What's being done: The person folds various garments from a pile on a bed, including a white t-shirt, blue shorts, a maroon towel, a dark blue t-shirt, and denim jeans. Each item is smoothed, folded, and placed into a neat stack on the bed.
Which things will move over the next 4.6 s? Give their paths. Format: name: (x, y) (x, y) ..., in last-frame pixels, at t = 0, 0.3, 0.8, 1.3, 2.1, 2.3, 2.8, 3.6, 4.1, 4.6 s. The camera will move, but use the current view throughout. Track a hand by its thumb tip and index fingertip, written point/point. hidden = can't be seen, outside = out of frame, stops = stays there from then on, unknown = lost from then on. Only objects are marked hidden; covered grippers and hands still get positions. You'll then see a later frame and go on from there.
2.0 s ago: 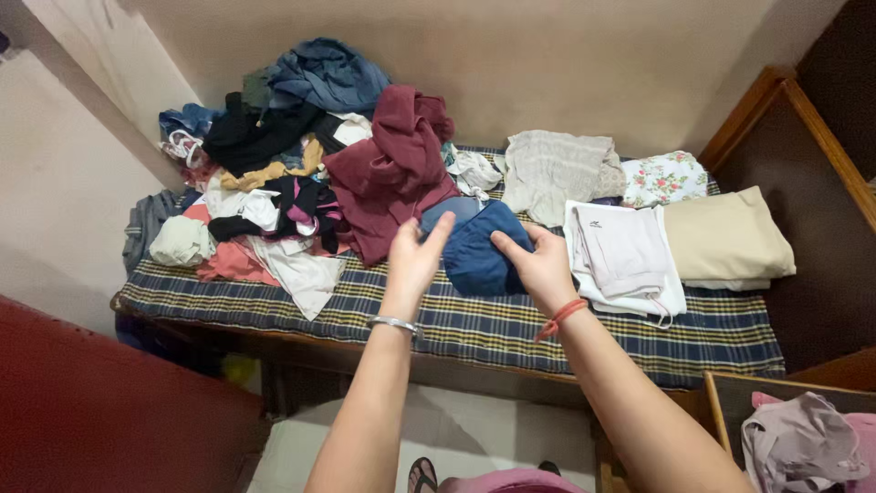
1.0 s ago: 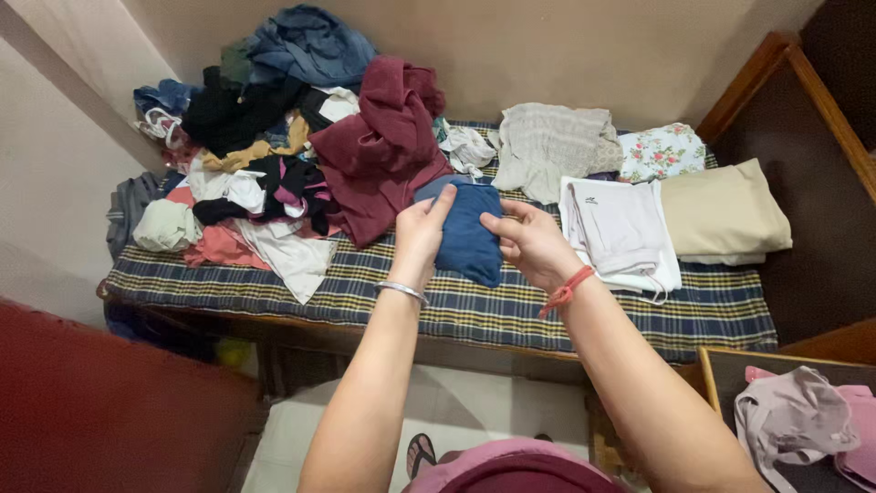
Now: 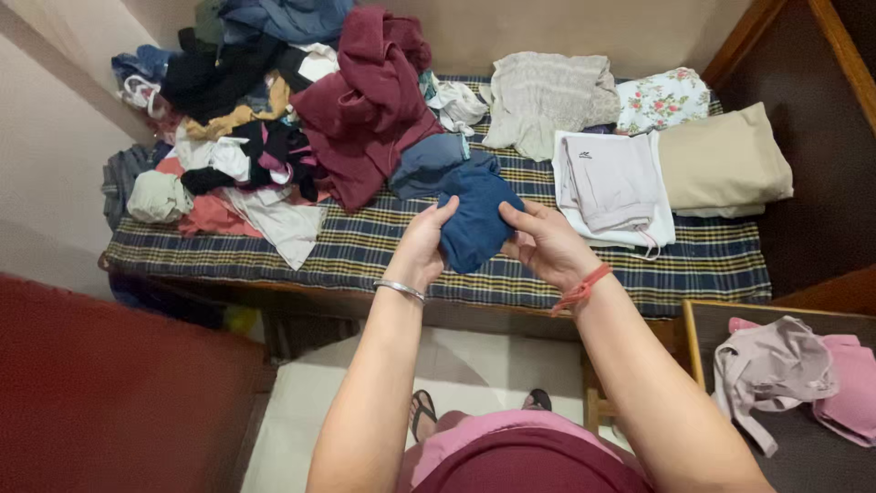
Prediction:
folded dark blue garment: (476, 214) (488, 220) (507, 256) (607, 422) (821, 487) outside outside outside outside hidden
left hand: (454, 196)/(467, 198) (446, 202)/(469, 204) (485, 268)/(491, 259) (589, 452)/(583, 426) outside/(774, 465) outside/(765, 454) outside outside outside (387, 353)/(311, 317)
right hand: (505, 204)/(494, 206) (515, 217)/(507, 201) (543, 258)/(523, 252) (666, 448)/(633, 424) outside outside outside outside (696, 492)/(764, 398) (567, 260)/(618, 184)

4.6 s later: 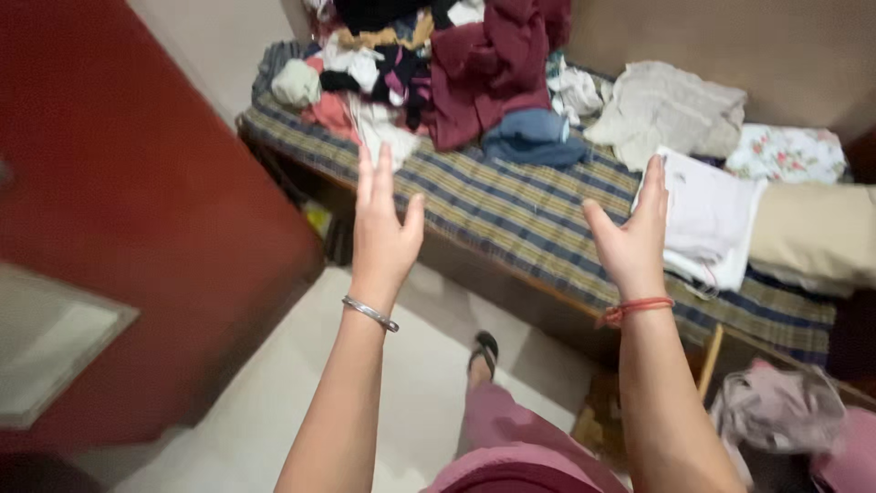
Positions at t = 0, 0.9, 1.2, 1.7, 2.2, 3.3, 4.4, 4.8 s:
maroon towel: (495, 66) (495, 66) (495, 66) (491, 79) (481, 76) (443, 96) (524, 264) (579, 275)
left hand: (419, 197)/(381, 139) outside outside outside outside (431, 45)/(439, 26) (470, 228)/(453, 157) (441, 196)/(443, 172)
right hand: (588, 207)/(658, 157) (525, 22)/(543, 10) (492, 58)/(494, 60) (467, 104)/(477, 106) (453, 99)/(476, 105) outside (562, 196)/(552, 177) (669, 216)/(658, 188)

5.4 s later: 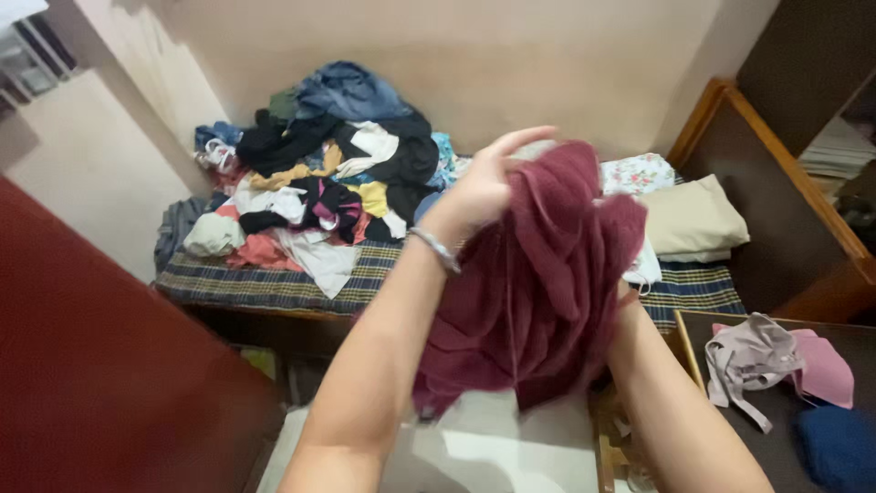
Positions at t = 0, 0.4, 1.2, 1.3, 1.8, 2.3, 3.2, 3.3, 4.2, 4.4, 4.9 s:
maroon towel: (534, 281) (531, 238) (510, 227) (514, 226) (475, 286) (433, 280) (427, 325) (440, 327) (487, 311) (500, 318) (459, 315)
left hand: (537, 189)/(549, 136) (474, 301)/(468, 248) (564, 161)/(565, 133) (491, 135)/(495, 125) (345, 253)/(415, 233) (259, 254)/(290, 230) (318, 255)/(326, 256) (337, 259)/(341, 262) (289, 299)/(284, 296) (321, 350)/(305, 364) (203, 309)/(223, 311)
right hand: (561, 201)/(540, 187) (551, 162)/(529, 148) (504, 221)/(477, 215) (510, 213)/(482, 206) (507, 187)/(480, 181) (544, 189)/(520, 184) (526, 257)/(519, 253) (551, 236)/(548, 229) (648, 227)/(676, 200) (648, 219)/(653, 201) (689, 229)/(679, 213)

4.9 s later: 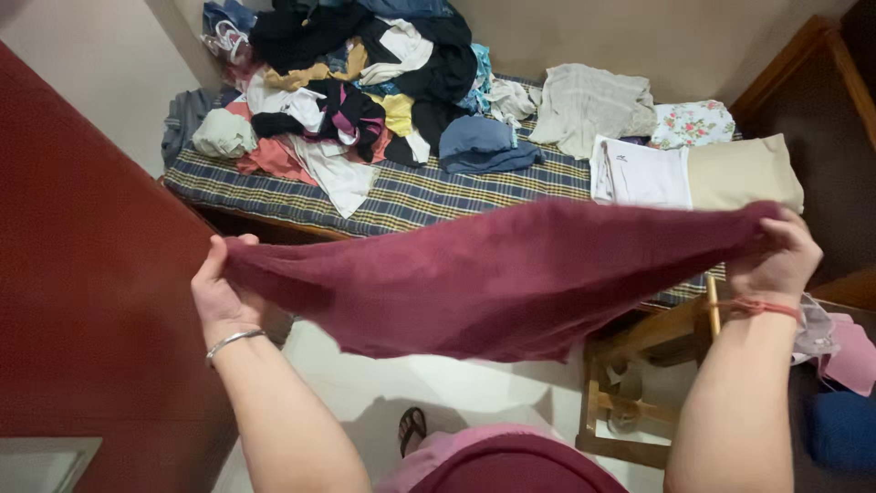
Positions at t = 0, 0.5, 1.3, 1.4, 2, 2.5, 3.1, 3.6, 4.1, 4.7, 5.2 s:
maroon towel: (493, 278) (439, 309) (566, 283) (582, 283) (541, 254) (511, 236) (493, 278) (492, 284) outside (512, 212) (506, 197)
left hand: (212, 234)/(234, 238) (472, 222)/(473, 242) (486, 302)/(475, 283) (490, 312)/(486, 290) (391, 186)/(382, 179) (382, 185)/(370, 176) (351, 180)/(335, 173) (395, 164)/(392, 155) outside (416, 222)/(416, 214) (421, 203)/(421, 197)
right hand: (771, 218)/(764, 197) (476, 270)/(492, 212) (657, 192)/(663, 175) (677, 184)/(688, 163) (690, 194)/(707, 178) (683, 199)/(691, 174) (661, 218)/(656, 199) (623, 194)/(609, 182) outside (607, 234)/(603, 218) (585, 210)/(584, 205)

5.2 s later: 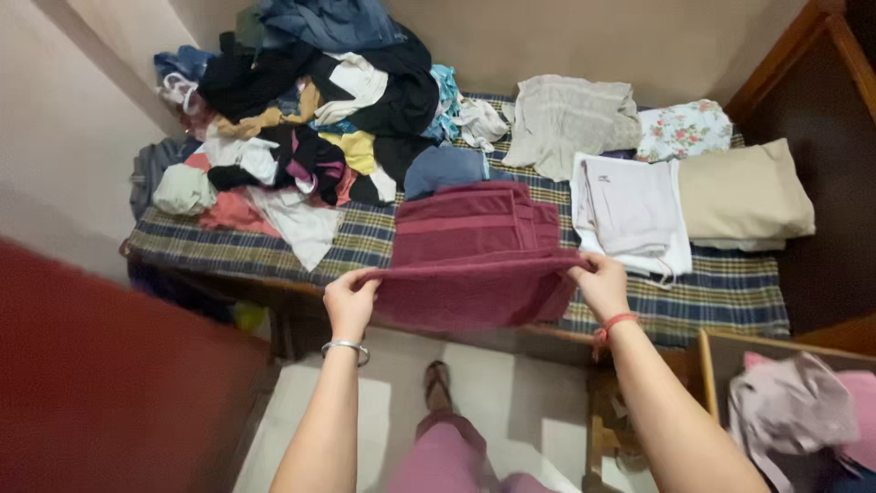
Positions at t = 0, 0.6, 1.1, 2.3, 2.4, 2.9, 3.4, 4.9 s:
maroon towel: (475, 260) (462, 245) (465, 250) (465, 254) (465, 254) (473, 275) (458, 257) (509, 252)
left hand: (376, 278)/(375, 269) (398, 218)/(376, 203) (395, 271)/(377, 264) (405, 294)/(403, 303) (405, 294)/(403, 302) (398, 306)/(401, 318) (382, 235)/(393, 249) (482, 313)/(465, 332)
right hand: (569, 267)/(568, 259) (513, 203)/(533, 197) (533, 291)/(540, 311) (524, 288)/(523, 291) (526, 284)/(525, 287) (545, 276)/(550, 282) (520, 219)/(523, 228) (534, 221)/(535, 212)

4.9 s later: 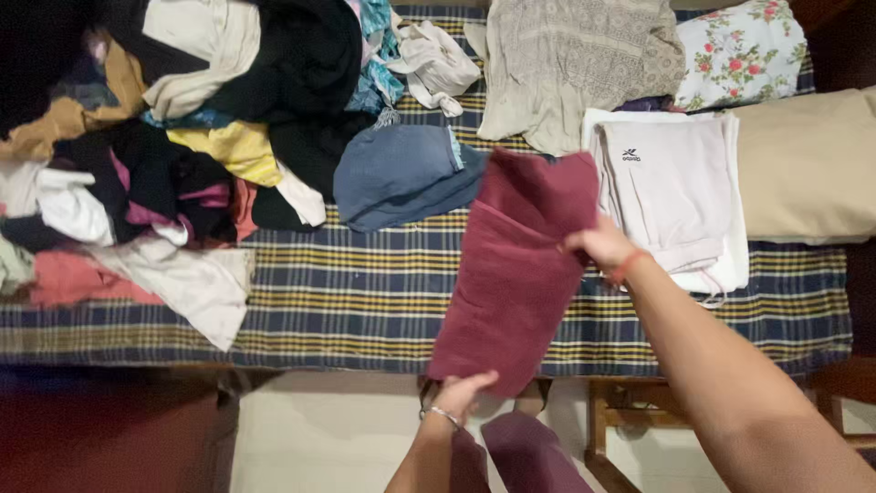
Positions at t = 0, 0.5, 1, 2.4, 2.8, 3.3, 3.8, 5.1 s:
maroon towel: (517, 267) (481, 180) stops
slate blue garment with light blue trim: (397, 173) (397, 173) (397, 173) (397, 173) (397, 173) (397, 173) (397, 173) (347, 112)
left hand: (492, 373)/(468, 385) (476, 261)/(440, 235) (288, 344)/outside outside outside outside outside outside
right hand: (565, 246)/(559, 218) (611, 189)/(679, 112) (659, 176)/outside outside outside outside (299, 73)/(327, 80) (346, 111)/(357, 115)

